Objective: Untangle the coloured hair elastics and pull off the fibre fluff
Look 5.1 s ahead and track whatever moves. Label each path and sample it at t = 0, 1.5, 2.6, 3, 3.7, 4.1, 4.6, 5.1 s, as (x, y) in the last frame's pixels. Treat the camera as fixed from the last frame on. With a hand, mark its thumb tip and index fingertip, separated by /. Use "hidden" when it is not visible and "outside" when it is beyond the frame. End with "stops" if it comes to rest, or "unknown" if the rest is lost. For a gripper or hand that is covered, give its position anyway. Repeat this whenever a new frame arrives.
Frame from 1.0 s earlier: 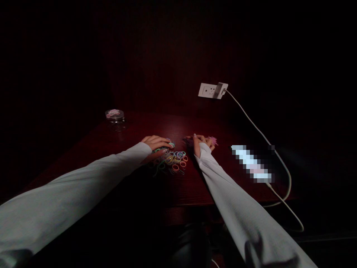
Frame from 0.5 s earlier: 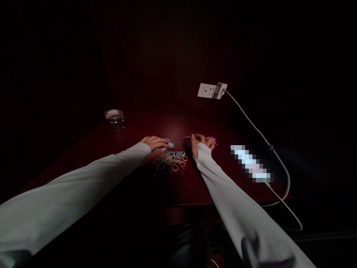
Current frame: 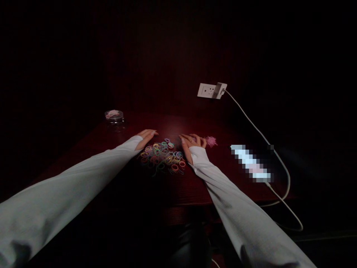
left hand: (152, 132)/(158, 135) (162, 149)/(168, 146) (161, 145)/(169, 143) (161, 144)/(169, 143) (164, 150)/(173, 145) (163, 147)/(171, 141) (160, 148)/(168, 143) (162, 149)/(169, 144)
right hand: (182, 139)/(177, 136) (173, 149)/(166, 148) (181, 140)/(171, 143) (177, 141)/(170, 145) (173, 146)/(174, 146) (177, 144)/(176, 144) (198, 133)/(197, 136) (198, 136)/(198, 138)

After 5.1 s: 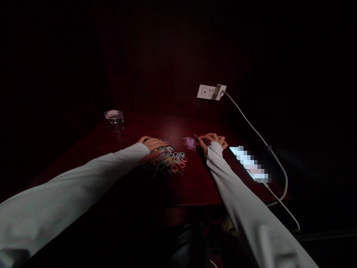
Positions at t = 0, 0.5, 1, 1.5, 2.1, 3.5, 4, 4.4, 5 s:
pile of multicoloured hair elastics: (167, 160) (167, 160) (167, 160) (167, 160) (166, 160) (159, 157) (161, 157) (160, 158) (156, 158)
left hand: (162, 150)/(168, 145) (163, 151)/(169, 147) (161, 151)/(170, 147) (162, 149)/(170, 145) (159, 145)/(165, 141) (165, 157)/(169, 149) (164, 147)/(167, 146) (164, 144)/(166, 144) (160, 140)/(168, 134)
right hand: (198, 137)/(198, 139) (197, 135)/(197, 138) (197, 137)/(196, 137) (206, 135)/(201, 135) (205, 135)/(199, 137) (167, 163)/(164, 154) (172, 151)/(171, 146) (172, 150)/(169, 143) (167, 143)/(167, 135)

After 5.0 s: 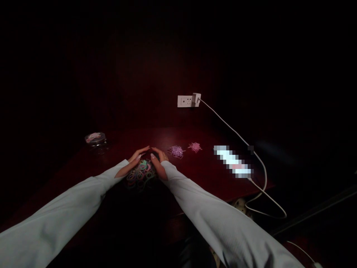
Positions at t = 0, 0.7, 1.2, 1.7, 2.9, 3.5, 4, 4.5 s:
pile of multicoloured hair elastics: (141, 173) (143, 173) (147, 173) (147, 171) (150, 167) (149, 169) stops
left hand: (141, 154)/(150, 147) (142, 156)/(151, 148) (141, 168)/(149, 158) (144, 176)/(150, 158) (129, 142)/(142, 147) (119, 139)/(133, 143) (136, 146)/(150, 150) (141, 161)/(145, 160)
right hand: (150, 156)/(150, 148) (151, 149)/(150, 146) (165, 146)/(156, 149) (148, 180)/(145, 158) (125, 191)/(115, 178) (168, 149)/(158, 149) (161, 153)/(154, 155) (158, 162)/(155, 158)

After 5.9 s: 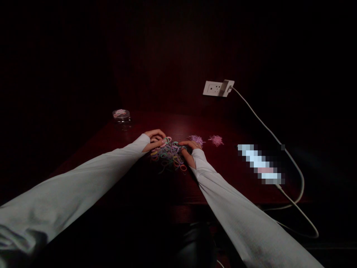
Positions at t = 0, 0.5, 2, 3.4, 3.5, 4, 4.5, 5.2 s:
left hand: (166, 141)/(165, 140) (161, 145)/(163, 144) (171, 156)/(172, 143) (170, 141)/(168, 141) stops
right hand: (180, 149)/(177, 145) (173, 157)/(169, 148) (174, 146)/(175, 147) (175, 150)/(172, 146) (175, 150)/(172, 145) (174, 151)/(173, 147) (175, 146)/(174, 148) (176, 148)/(175, 149)

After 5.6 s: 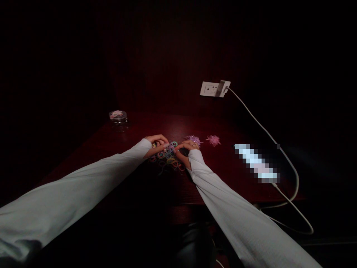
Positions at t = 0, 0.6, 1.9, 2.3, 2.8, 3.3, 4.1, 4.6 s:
left hand: (169, 145)/(168, 145) (168, 146)/(167, 148) (166, 145)/(166, 147) (166, 145)/(166, 148) (166, 145)/(167, 149) (166, 145)/(167, 149) (164, 145)/(169, 140) (161, 149)/(166, 147)
right hand: (173, 150)/(173, 149) (170, 151)/(170, 152) (211, 137)/(213, 138) (203, 138)/(206, 145) (195, 142)/(193, 146) (197, 137)/(196, 147) (183, 141)/(178, 137) (173, 153)/(168, 148)

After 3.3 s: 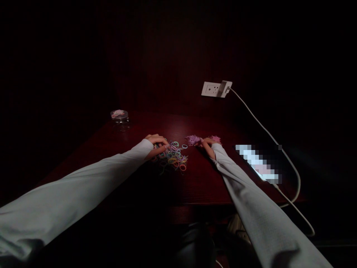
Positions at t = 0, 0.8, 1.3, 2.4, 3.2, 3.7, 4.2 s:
left hand: (168, 145)/(168, 149) (166, 145)/(171, 140) (163, 149)/(167, 147) (167, 148)/(168, 149) (169, 150)/(168, 149) (167, 150)/(168, 147) (161, 140)/(160, 142)
right hand: (199, 138)/(198, 147) (185, 141)/(179, 137) (174, 153)/(170, 149) (172, 151)/(172, 147) (195, 136)/(194, 139) (217, 136)/(218, 140) (207, 134)/(205, 139)

